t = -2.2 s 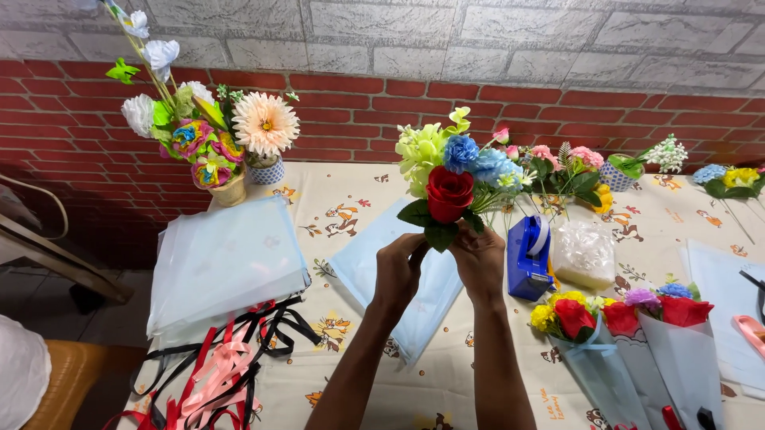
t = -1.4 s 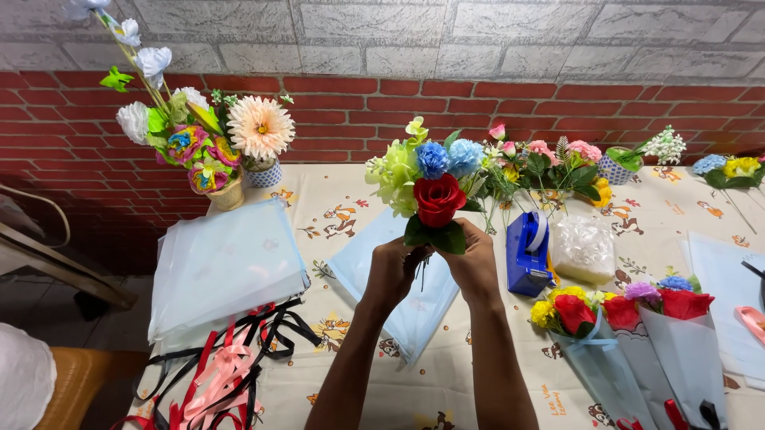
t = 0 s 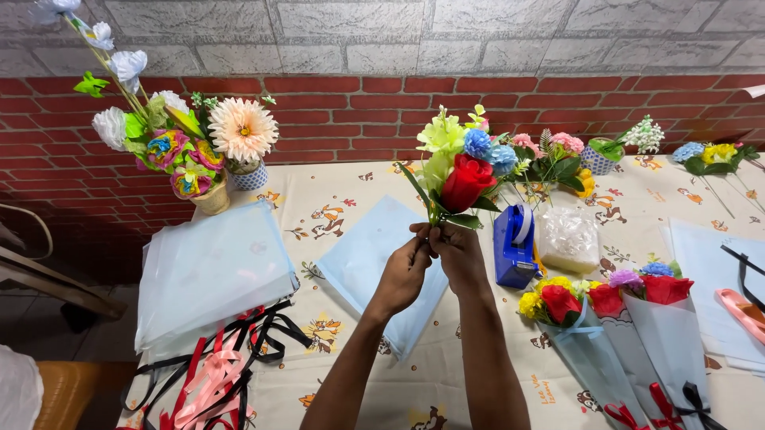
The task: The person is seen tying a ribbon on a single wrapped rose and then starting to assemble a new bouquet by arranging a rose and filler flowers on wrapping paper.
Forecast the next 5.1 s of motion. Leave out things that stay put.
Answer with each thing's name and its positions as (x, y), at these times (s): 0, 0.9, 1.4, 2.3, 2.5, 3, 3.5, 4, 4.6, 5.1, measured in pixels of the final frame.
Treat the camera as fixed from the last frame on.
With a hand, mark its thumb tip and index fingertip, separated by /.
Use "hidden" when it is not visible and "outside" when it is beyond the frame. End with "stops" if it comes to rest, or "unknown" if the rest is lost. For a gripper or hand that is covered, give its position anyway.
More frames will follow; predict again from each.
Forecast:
red rose bouquet with blue and green filler flowers: (457, 186) (427, 176) (403, 168) (413, 170) (412, 169) (416, 170) (456, 188) (469, 193) stops
left hand: (425, 240)/(435, 255) (410, 237)/(422, 250) (397, 234)/(411, 242) (404, 238)/(420, 247) (402, 238)/(418, 247) (400, 238)/(416, 248) (420, 246)/(429, 260) (431, 250)/(439, 264) (428, 248)/(437, 264) (425, 247)/(432, 265)
right hand: (423, 229)/(411, 240) (423, 226)/(416, 223) (528, 249)/(533, 250) (516, 277)/(519, 277) (521, 281)/(523, 280) (524, 286)/(526, 288) (445, 264)/(440, 237) (446, 240)/(454, 238) (438, 238)/(455, 238) (445, 254)/(440, 246)

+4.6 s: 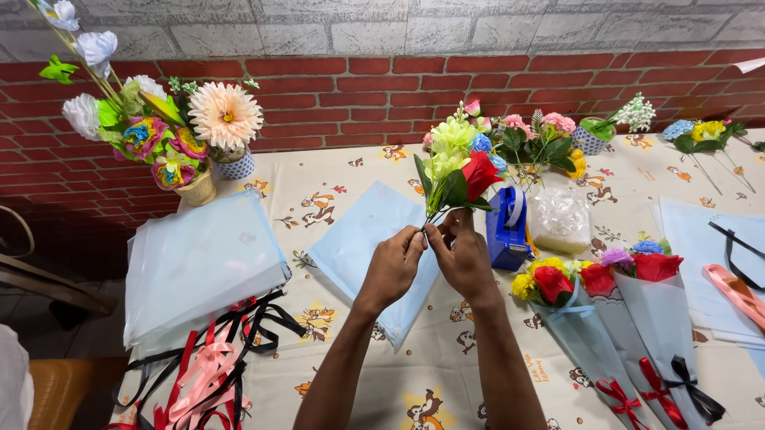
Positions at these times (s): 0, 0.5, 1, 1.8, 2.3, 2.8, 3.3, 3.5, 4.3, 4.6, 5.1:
red rose bouquet with blue and green filler flowers: (455, 178) (457, 181) (452, 201) (447, 178) (454, 178) (453, 177) (465, 181) (453, 170) (464, 172) (465, 174) (470, 176)
left hand: (417, 234)/(426, 249) (414, 233)/(421, 251) (408, 241)/(404, 256) (402, 229)/(404, 244) (412, 235)/(414, 246) (414, 235)/(419, 248) (423, 235)/(421, 255) (413, 230)/(418, 253) (421, 234)/(426, 247) (423, 236)/(426, 246) (423, 238)/(426, 254)
right hand: (427, 223)/(444, 223) (435, 240)/(429, 232) (418, 244)/(404, 238) (425, 227)/(426, 233) (419, 226)/(418, 228) (428, 230)/(424, 229) (422, 234)/(417, 228) (425, 230)/(422, 225) (432, 225)/(434, 224) (433, 227)/(437, 227) (438, 230)/(453, 233)

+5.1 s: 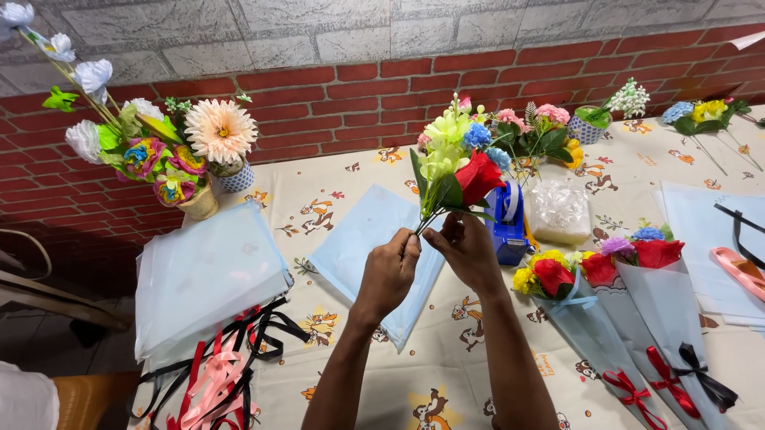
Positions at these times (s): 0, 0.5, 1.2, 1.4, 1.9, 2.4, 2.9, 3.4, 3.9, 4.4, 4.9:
red rose bouquet with blue and green filler flowers: (455, 174) (454, 187) (450, 197) (438, 182) (453, 181) (454, 181) (448, 179) (456, 178) (459, 174) (456, 172) (438, 170)
left hand: (412, 238)/(417, 254) (410, 241)/(410, 258) (406, 244)/(401, 259) (395, 237)/(397, 249) (407, 243)/(410, 237) (408, 238)/(414, 239) (408, 232)/(420, 249) (418, 243)/(415, 252) (430, 248)/(423, 255) (435, 247)/(438, 251) (427, 256)/(432, 258)
right hand: (428, 229)/(444, 232) (426, 243)/(410, 234) (418, 243)/(402, 225) (425, 241)/(416, 238) (413, 228)/(417, 231) (417, 228)/(417, 228) (422, 230)/(420, 227) (425, 234)/(424, 239) (433, 231)/(435, 240) (435, 230)/(436, 237) (430, 236)/(428, 238)

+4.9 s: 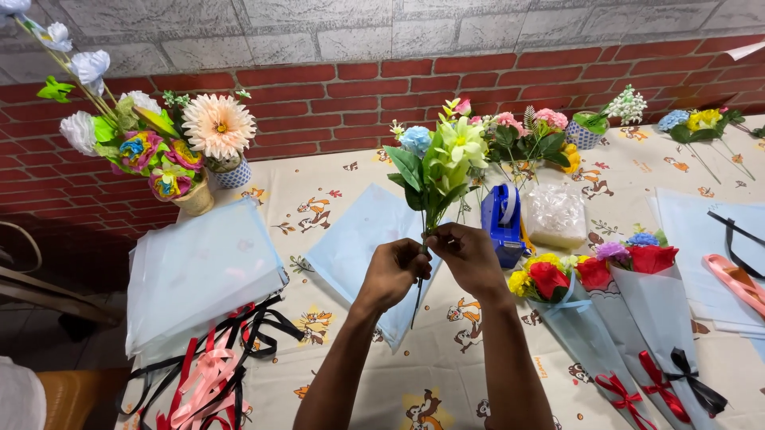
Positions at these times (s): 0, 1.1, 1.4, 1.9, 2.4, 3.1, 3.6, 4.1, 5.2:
left hand: (426, 258)/(430, 259) (445, 257)/(436, 252) (435, 260)/(434, 254) (437, 255)/(434, 253) (437, 260)/(436, 260) (431, 251)/(425, 250) (430, 256)/(426, 252) (426, 254)/(422, 251) (439, 252)/(434, 252)
right hand: (429, 238)/(427, 240) (429, 234)/(439, 240) (427, 234)/(434, 239) (431, 233)/(434, 237) (434, 242)/(437, 246) (429, 237)/(423, 242) (421, 229)/(420, 234) (416, 234)/(416, 229) (429, 227)/(429, 225)

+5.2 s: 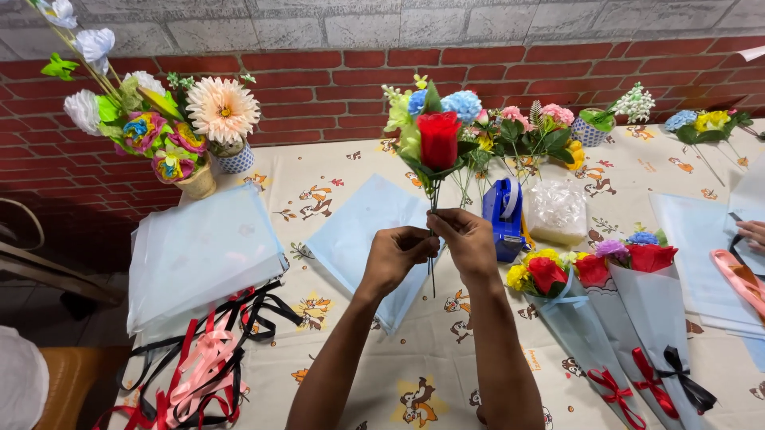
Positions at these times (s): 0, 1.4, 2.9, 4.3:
red rose bouquet with blue and green filler flowers: (434, 152) (390, 191) (372, 208) (372, 205)
left hand: (440, 242)/(435, 241) (420, 325)/(380, 275) (416, 325)/(390, 275) (385, 251)/(376, 230)
right hand: (431, 216)/(431, 215) (387, 240)/(395, 231) (398, 270)/(384, 260) (394, 272)/(393, 271)

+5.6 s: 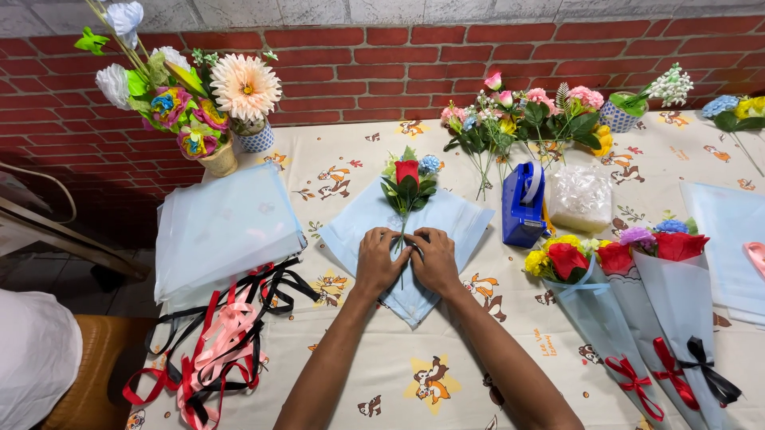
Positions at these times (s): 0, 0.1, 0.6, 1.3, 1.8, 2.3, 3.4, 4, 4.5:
red rose bouquet with blue and green filler flowers: (408, 186) (405, 187) (406, 185) (403, 184) (411, 181) (415, 178) (389, 181) stops
left hand: (410, 249)/(400, 237) (407, 250)/(397, 239) (397, 242)/(396, 238) (422, 249)/(414, 251) (425, 254)/(419, 256) (425, 254)/(421, 255) (416, 252)/(422, 253) stops
right hand: (413, 250)/(405, 238) (416, 251)/(405, 237) (417, 238)/(414, 233) (416, 237)/(411, 236) (414, 238)/(411, 240) (414, 234)/(412, 237) (486, 203)/(484, 208) (531, 214)/(531, 216) (537, 219)/(538, 224)

